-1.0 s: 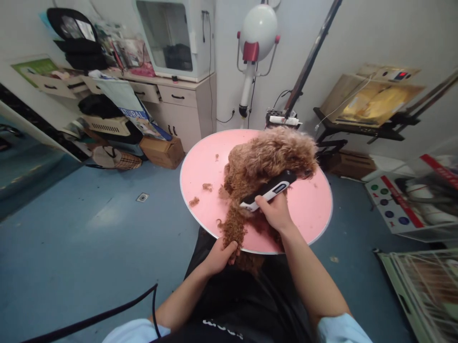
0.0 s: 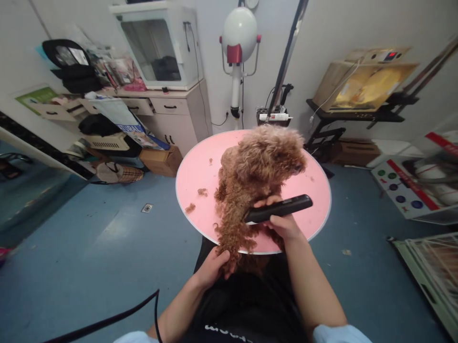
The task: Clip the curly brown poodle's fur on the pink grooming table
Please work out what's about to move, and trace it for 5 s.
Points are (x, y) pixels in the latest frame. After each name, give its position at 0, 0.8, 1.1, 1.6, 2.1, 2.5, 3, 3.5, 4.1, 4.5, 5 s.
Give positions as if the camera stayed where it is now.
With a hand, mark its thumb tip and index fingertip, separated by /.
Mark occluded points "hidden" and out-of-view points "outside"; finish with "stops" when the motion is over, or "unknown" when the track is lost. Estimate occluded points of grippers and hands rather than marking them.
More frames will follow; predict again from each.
black and white hair clipper: (279, 209) (269, 205) (281, 199) (271, 199) (263, 201) (297, 196) (261, 180) (243, 189) (232, 207) (231, 217) (251, 221)
curly brown poodle: (253, 181) (250, 185) (250, 184) (249, 181) (250, 182) (254, 179) (255, 177) (260, 178) (263, 180) stops
left hand: (231, 248)/(237, 257) (230, 255)/(236, 264) (233, 255)/(238, 264) (236, 250)/(236, 265) (241, 249)/(237, 261) (242, 249)/(239, 256) (245, 252)/(248, 255) (247, 255)/(253, 248) (247, 257)/(253, 256) (248, 257)/(250, 261) (250, 263)/(251, 271)
right hand: (271, 212)/(270, 202) (259, 207)/(260, 201) (270, 197)/(268, 202) (259, 206)/(262, 209) (250, 207)/(256, 203) (265, 196)/(267, 192) (244, 190)/(257, 182) (231, 197)/(244, 189) (225, 211)/(236, 203) (224, 226)/(232, 216) (241, 231)/(244, 224)

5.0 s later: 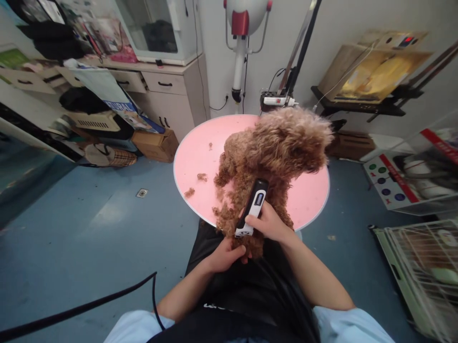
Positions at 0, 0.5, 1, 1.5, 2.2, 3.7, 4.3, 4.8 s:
black and white hair clipper: (253, 207) (257, 206) (261, 207) (265, 207) (270, 206) (287, 212) (266, 202) (259, 210)
curly brown poodle: (268, 165) (268, 165) (262, 166) (261, 169) (259, 172) (276, 177) stops
left hand: (250, 246)/(250, 253) (235, 227)/(250, 230) (241, 221)/(246, 226) (240, 221)/(240, 224) (243, 220)/(242, 209) (231, 226)/(229, 239) (235, 232)/(227, 245) (235, 239)/(227, 252)
right hand: (243, 217)/(245, 210) (250, 215)/(248, 210) (263, 216)/(254, 206) (270, 213)/(259, 202) (264, 212)/(261, 203) (270, 207)/(278, 198) (263, 202)/(258, 196) (258, 204)/(250, 206)

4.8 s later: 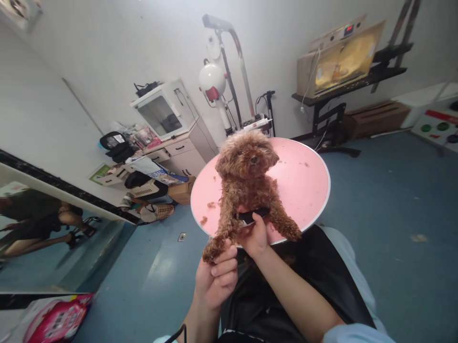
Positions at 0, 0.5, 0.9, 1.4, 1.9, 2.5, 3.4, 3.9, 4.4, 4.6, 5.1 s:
black and white hair clipper: (253, 216) (255, 212) (259, 204) (256, 210) (252, 219) (261, 214) (275, 208) (216, 192) (214, 198) (219, 213) (216, 220)
left hand: (223, 242)/(218, 253) (222, 244)/(215, 258) (224, 244)/(216, 258) (225, 244)/(220, 257) (228, 250)/(227, 265) (238, 248)/(241, 264) (239, 226)/(250, 226) (243, 231)/(256, 244) (250, 235)/(256, 241) (255, 236)/(258, 238) (250, 240)/(257, 251)
right hand: (250, 212)/(245, 215) (252, 206)/(246, 211) (259, 198)/(256, 205) (254, 204)/(249, 208) (253, 212)/(246, 214) (264, 209)/(257, 210) (262, 214)/(264, 202) (213, 201)/(215, 195) (212, 205)/(215, 200) (216, 218)/(219, 214) (215, 229)/(218, 224)

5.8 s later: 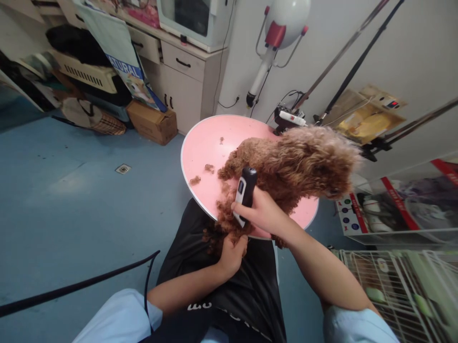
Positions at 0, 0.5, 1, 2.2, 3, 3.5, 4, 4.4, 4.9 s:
black and white hair clipper: (244, 196) (307, 227) (288, 230) (335, 190) (334, 191) (350, 183) (359, 178) (343, 179) (307, 182)
curly brown poodle: (279, 176) (275, 176) (269, 178) hidden (289, 170) (290, 170) (291, 169) (290, 173) (290, 173)
left hand: (249, 232)/(241, 242) (241, 228)/(241, 239) (227, 231)/(233, 235) unknown
right hand: (234, 203)/(238, 199) (285, 229)/(290, 211) (269, 223)/(278, 213) (316, 191)/(316, 183) (313, 186)/(311, 179) (318, 181)/(322, 174) (325, 179)/(330, 169) (319, 183)/(322, 171) (304, 189)/(307, 187)

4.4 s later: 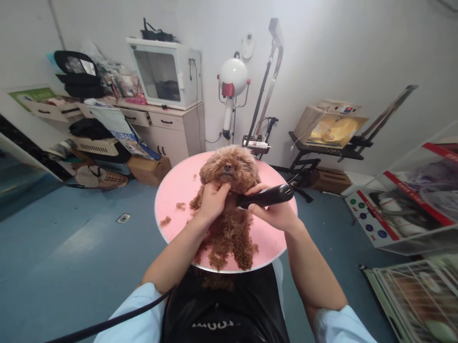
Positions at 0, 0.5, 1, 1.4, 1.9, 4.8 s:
black and white hair clipper: (266, 197) (247, 205) (259, 218) (251, 212) (244, 211) (241, 223)
curly brown poodle: (229, 200) (228, 200) (228, 201) (224, 200) (220, 206) (210, 201)
left hand: (230, 181)/(234, 187) (230, 178)/(233, 184) (229, 180)/(233, 186) (233, 213)/(238, 213) (234, 210)/(237, 208) (212, 204)/(222, 214)
right hand: (248, 205)/(248, 194) (246, 212)/(248, 209) (246, 224)/(247, 217) (243, 219)/(247, 222) (234, 216)/(240, 218) (236, 229)/(236, 220)

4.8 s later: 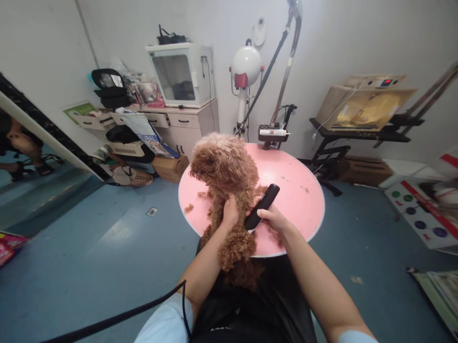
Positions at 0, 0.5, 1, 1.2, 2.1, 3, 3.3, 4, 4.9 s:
black and white hair clipper: (262, 208) (261, 215) (254, 216) (271, 202) (250, 223) (286, 207) (270, 216) (282, 176) (264, 185)
left hand: (231, 191)/(242, 201) (230, 192)/(245, 195) (238, 190)/(248, 201) (242, 191)/(251, 203) unknown
right hand: (258, 213)/(256, 205) (254, 214)/(256, 212) (245, 228)/(252, 225) (254, 209)/(263, 209) (240, 230)/(251, 221) (271, 222)/(270, 211) (266, 220)/(264, 209) (260, 179)/(266, 174) (249, 189)/(254, 182)

